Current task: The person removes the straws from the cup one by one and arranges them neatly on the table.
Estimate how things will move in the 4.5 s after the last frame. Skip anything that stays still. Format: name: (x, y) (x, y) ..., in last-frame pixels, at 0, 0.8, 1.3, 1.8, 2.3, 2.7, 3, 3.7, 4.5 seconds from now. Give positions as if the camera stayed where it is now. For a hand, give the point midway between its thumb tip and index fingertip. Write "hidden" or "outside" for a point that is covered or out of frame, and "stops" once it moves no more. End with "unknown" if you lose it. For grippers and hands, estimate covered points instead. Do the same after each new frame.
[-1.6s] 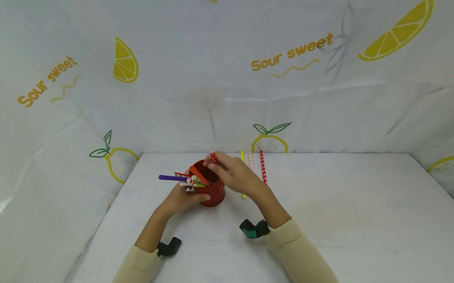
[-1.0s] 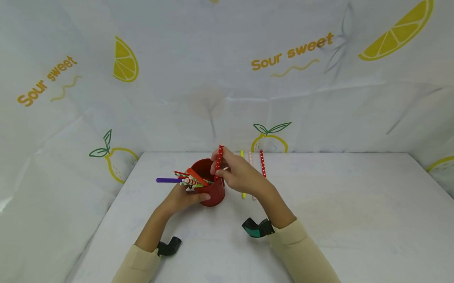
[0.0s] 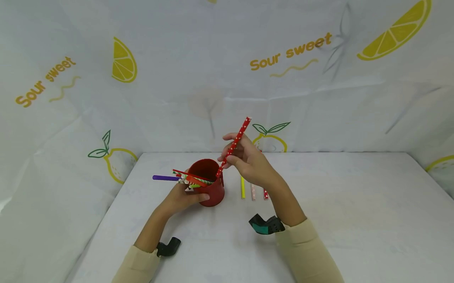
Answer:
red straw with white dots: (234, 145) (254, 141) (269, 149) (275, 154) (278, 159) (278, 166) (279, 170) (278, 174) (278, 175)
right hand: (230, 148) (258, 141) (272, 142) (280, 146) (282, 152) (281, 160) (282, 163) (281, 170) (282, 170)

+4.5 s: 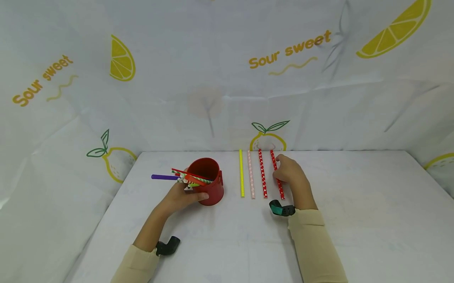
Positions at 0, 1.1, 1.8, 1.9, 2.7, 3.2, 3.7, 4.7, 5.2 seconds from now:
green and white striped straw: (204, 181) (204, 181) (194, 179) (194, 180) (207, 162) (208, 162) (211, 155) (241, 135) (262, 129)
right hand: (282, 169) (218, 170) (200, 181) (200, 182) (208, 168) (207, 169) (210, 166) (239, 140) (263, 133)

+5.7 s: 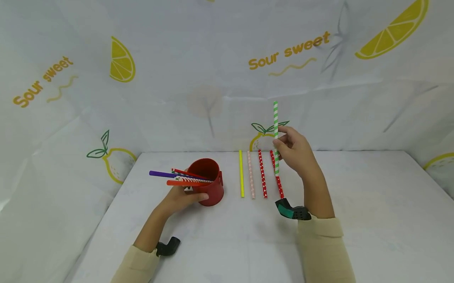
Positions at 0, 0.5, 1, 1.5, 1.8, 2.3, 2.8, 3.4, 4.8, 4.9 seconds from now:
green and white striped straw: (276, 138) (288, 147) (291, 157) (290, 166) (290, 169) (290, 170) stops
red and white striped straw: (196, 180) (196, 180) (196, 180) (196, 180) (196, 180) (196, 180) (196, 180) (196, 180) (196, 180) (184, 178)
right hand: (280, 135) (293, 142) (295, 152) (295, 161) (295, 165) (295, 167) (295, 167) (295, 167) (197, 183) (195, 184)

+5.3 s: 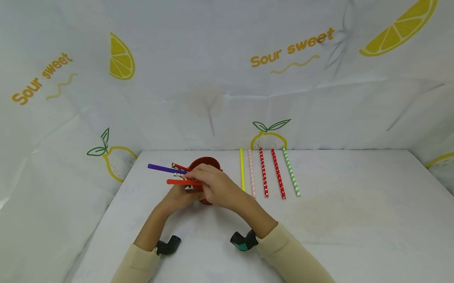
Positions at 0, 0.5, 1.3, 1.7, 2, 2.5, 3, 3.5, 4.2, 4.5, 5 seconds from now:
red and white striped straw: (186, 178) (190, 180) (198, 171) (203, 165) (207, 162) (212, 159) (225, 145) (247, 135) (274, 129) (295, 131) (303, 145)
right hand: (198, 181) (203, 184) (206, 179) (208, 174) (210, 170) (213, 163) (225, 145) (248, 132) (279, 123) (299, 122) (306, 135)

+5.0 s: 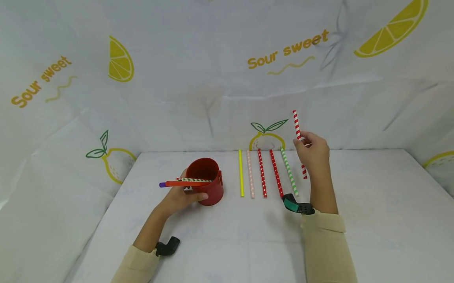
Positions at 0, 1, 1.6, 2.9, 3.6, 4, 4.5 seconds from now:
red and white striped straw: (299, 145) (303, 163) (301, 168) (300, 172) stops
right hand: (303, 135) (305, 157) (305, 163) (300, 155) (251, 149) (216, 174) (204, 189)

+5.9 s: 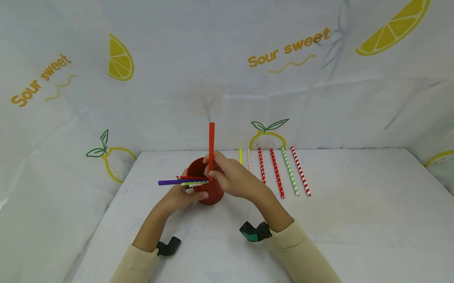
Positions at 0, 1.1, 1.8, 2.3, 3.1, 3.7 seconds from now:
long orange straw: (211, 152) (242, 129) (283, 118) (317, 134) (319, 162) (316, 173)
right hand: (211, 170) (235, 146) (283, 126) (321, 134) (324, 165) (323, 180)

